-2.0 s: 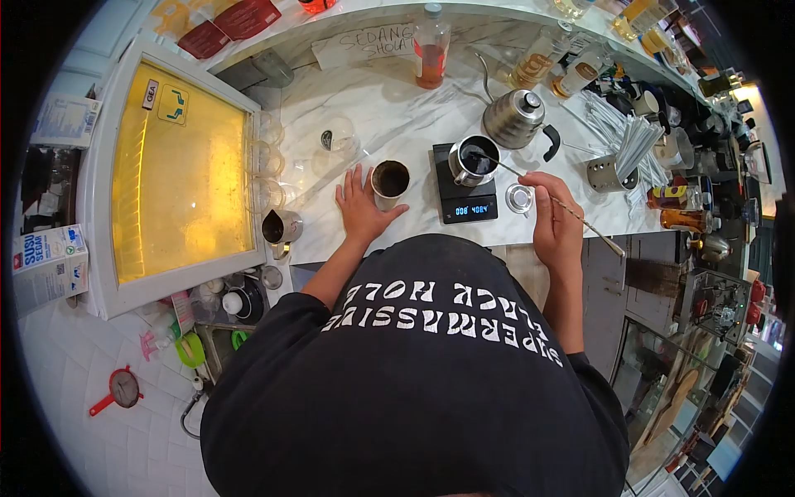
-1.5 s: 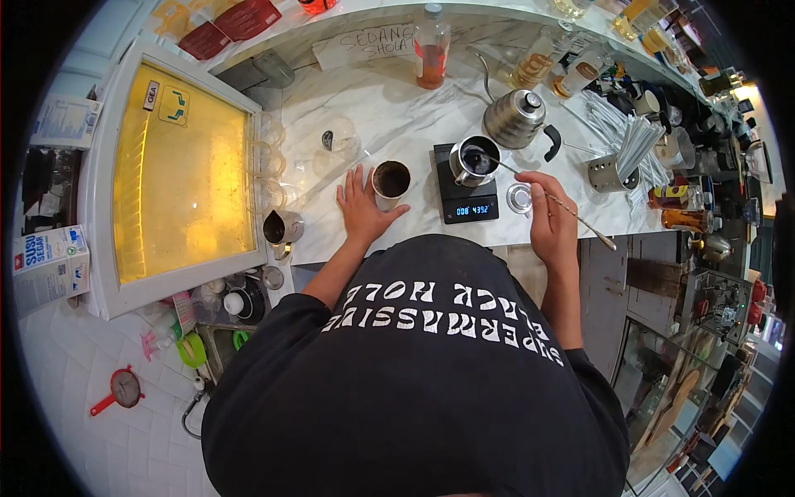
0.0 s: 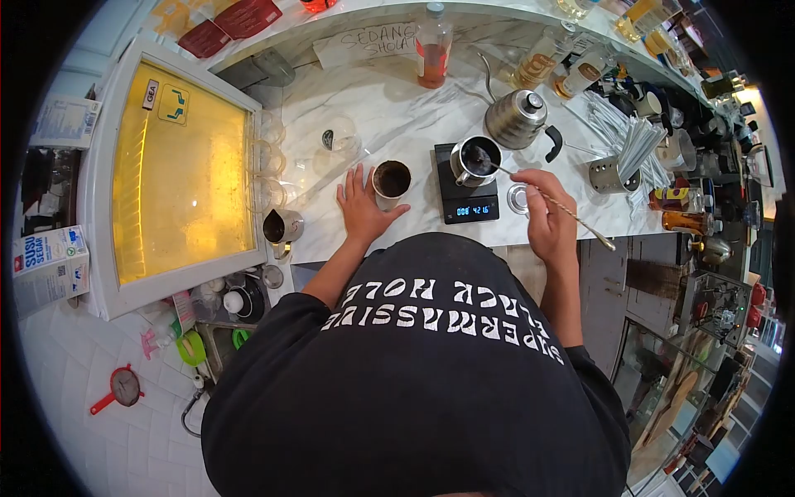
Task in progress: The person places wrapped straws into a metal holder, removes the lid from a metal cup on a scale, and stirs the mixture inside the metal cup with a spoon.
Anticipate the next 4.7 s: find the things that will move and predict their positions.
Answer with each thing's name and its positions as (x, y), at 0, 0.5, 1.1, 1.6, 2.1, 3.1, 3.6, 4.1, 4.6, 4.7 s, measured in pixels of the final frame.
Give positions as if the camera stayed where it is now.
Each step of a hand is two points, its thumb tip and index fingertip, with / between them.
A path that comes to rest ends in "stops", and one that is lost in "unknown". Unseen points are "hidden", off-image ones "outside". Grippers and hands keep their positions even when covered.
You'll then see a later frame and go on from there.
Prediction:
long twisted metal bar spoon: (545, 195) (553, 199) (549, 193) (545, 191) (544, 193) (544, 195) (545, 191) (544, 183) (548, 177) (553, 173)
right hand: (530, 189)/(518, 179) (546, 193)/(530, 185) (535, 182)/(524, 175) (531, 182)/(521, 177) (531, 182)/(520, 177) (531, 186)/(523, 180) (529, 181)/(522, 173) (524, 178)/(518, 170) (529, 174)/(523, 166) (534, 171)/(528, 163)

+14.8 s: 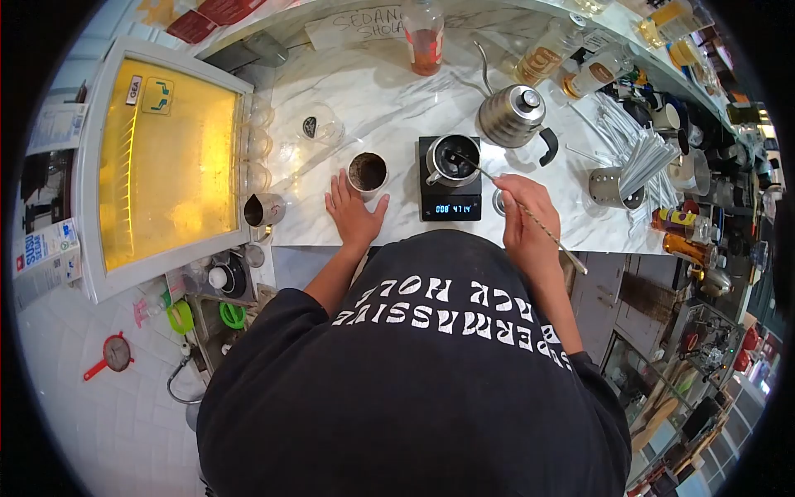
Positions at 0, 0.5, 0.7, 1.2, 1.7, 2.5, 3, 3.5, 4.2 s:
long twisted metal bar spoon: (519, 205) (522, 196) (524, 198) (526, 197) (521, 196) (525, 197) (528, 197) (528, 193) (536, 187)
right hand: (507, 192)/(500, 183) (508, 184)/(501, 174) (515, 189)/(507, 179) (510, 188)/(504, 179) (507, 186)/(499, 176) (511, 190)/(504, 179) (514, 190)/(505, 179) (511, 186)/(503, 177) (519, 177)/(509, 170)

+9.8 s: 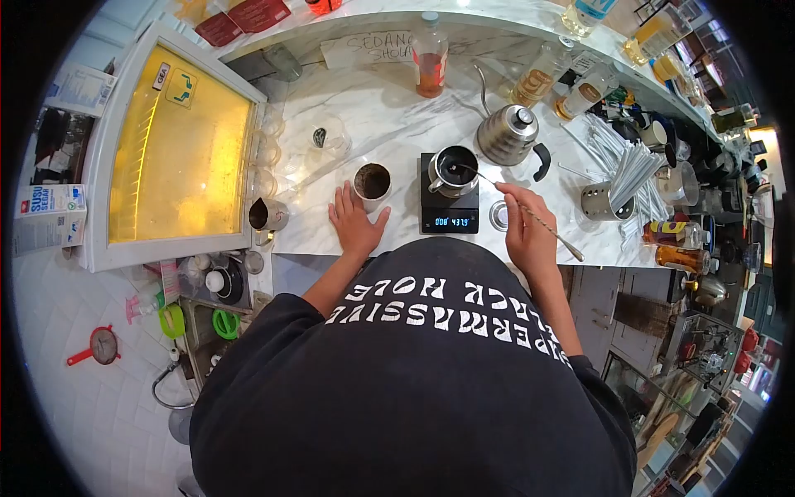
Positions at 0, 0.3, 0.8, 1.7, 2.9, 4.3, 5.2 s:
long twisted metal bar spoon: (519, 204) (523, 200) (522, 200) (521, 204) (513, 202) (527, 183) (532, 183)
white paper cup of coffee grounds: (371, 185) (371, 185) (370, 185) (396, 160) stops
right hand: (508, 197)/(500, 187) (509, 197)/(503, 186) (513, 197)/(505, 186) (510, 195)/(503, 184) (498, 194)/(493, 186) (513, 177)/(505, 170) (516, 179)/(507, 170)

